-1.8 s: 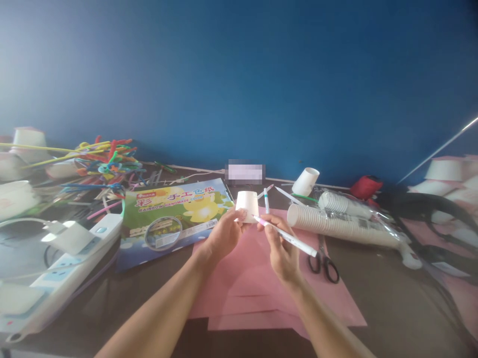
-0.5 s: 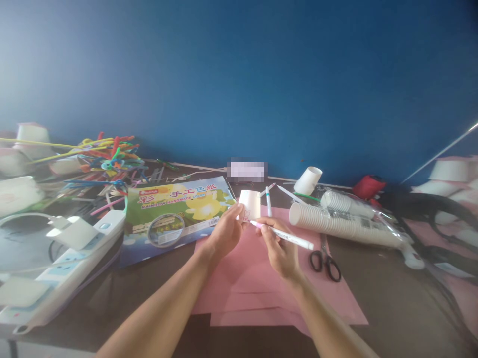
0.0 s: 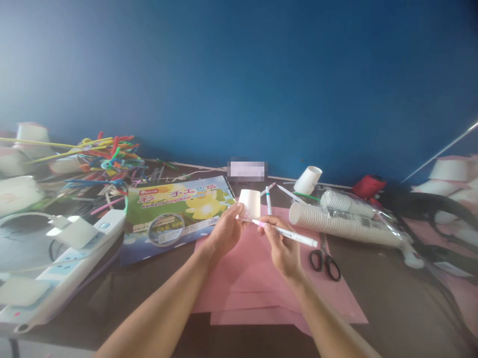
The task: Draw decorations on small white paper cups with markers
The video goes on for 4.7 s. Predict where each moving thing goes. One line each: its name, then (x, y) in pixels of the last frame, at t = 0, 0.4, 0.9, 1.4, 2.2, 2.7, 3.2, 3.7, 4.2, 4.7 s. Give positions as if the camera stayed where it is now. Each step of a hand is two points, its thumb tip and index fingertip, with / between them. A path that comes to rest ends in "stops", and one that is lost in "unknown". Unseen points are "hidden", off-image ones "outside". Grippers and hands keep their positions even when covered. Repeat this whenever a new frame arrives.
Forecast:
white marker with pink tip: (286, 233) (288, 232) (286, 231) (288, 230) (289, 230) (292, 229) (296, 228) (298, 227) (294, 228) (294, 230)
right hand: (267, 224)/(260, 224) (269, 222)/(261, 222) (268, 222)/(261, 223) (270, 221)/(262, 224) (271, 221)/(263, 223) (274, 220)/(266, 223) (277, 219)/(269, 222) (280, 217)/(273, 218) (276, 217)/(271, 215) (275, 219)/(271, 220)

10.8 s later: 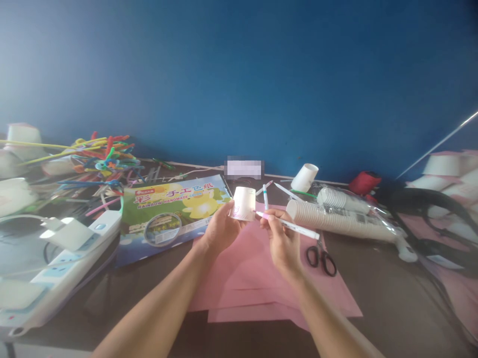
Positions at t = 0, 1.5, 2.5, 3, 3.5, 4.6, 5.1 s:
right hand: (270, 215)/(266, 215) (270, 217)/(266, 219) (268, 218)/(262, 220) (266, 218)/(261, 221) (266, 219)/(261, 223) (264, 220)/(260, 223) (267, 217)/(262, 218)

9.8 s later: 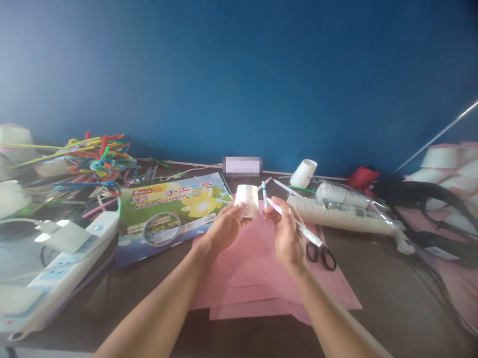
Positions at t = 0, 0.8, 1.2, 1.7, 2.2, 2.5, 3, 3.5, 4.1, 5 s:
white marker with pink tip: (294, 222) (289, 225) (291, 224) (290, 224) (288, 226) (286, 226) (288, 226) (288, 226) (288, 225) (294, 223)
right hand: (284, 209)/(272, 200) (273, 215)/(264, 218) (273, 212)/(266, 215) (273, 213)/(266, 214) (269, 217)/(261, 218) (268, 218)/(260, 220) (271, 216)/(263, 218) (269, 216)/(262, 219) (271, 215)/(263, 219) (276, 214)/(269, 217)

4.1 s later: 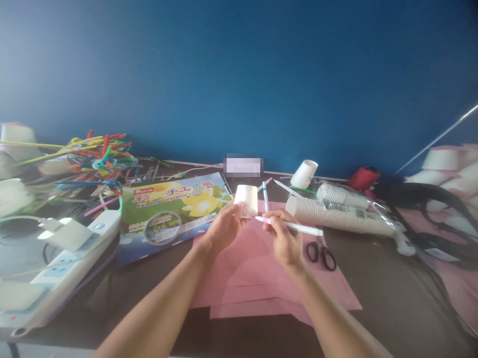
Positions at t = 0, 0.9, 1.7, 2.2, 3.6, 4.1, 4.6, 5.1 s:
white marker with pink tip: (289, 225) (295, 223) (293, 219) (285, 221) (284, 221) (287, 221) (292, 219) (295, 217)
right hand: (271, 215)/(264, 219) (277, 214)/(270, 217) (283, 203)/(274, 200) (266, 213)/(266, 201) (264, 216)/(259, 218) (267, 215)/(262, 217) (273, 212)/(268, 214) (280, 207)/(274, 207)

